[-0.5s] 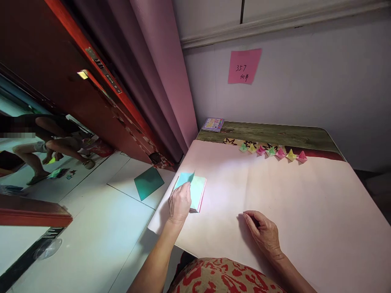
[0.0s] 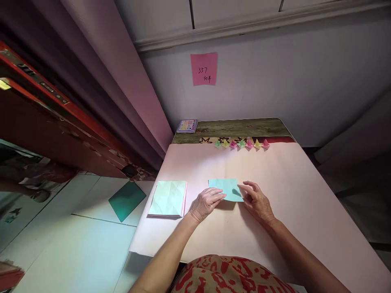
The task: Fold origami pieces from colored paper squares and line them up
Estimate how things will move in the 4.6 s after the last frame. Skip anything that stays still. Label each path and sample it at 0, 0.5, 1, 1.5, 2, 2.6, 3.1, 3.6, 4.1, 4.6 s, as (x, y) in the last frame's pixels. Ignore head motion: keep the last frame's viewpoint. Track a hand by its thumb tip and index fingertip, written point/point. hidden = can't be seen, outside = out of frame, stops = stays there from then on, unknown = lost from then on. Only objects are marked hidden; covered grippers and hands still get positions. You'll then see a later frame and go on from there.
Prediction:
turquoise paper square: (225, 190) (225, 188) (227, 187) (227, 186) (227, 191) (227, 196) (226, 188) (226, 187) (227, 183) (232, 180)
pale green paper square: hidden hidden hidden (211, 181) (183, 183) (170, 195) stops
left hand: (221, 200)/(227, 196) (216, 192)/(215, 194) (208, 192)/(214, 190) (206, 188)/(214, 186) (168, 193)/(175, 186) (186, 214)/(185, 199) (231, 207)/(230, 193) (229, 205)/(228, 195) (231, 181)/(229, 182) (238, 183)/(237, 185)
right hand: (243, 196)/(239, 186) (236, 193)/(240, 196) (237, 195)/(244, 199) (241, 195)/(239, 194) unknown

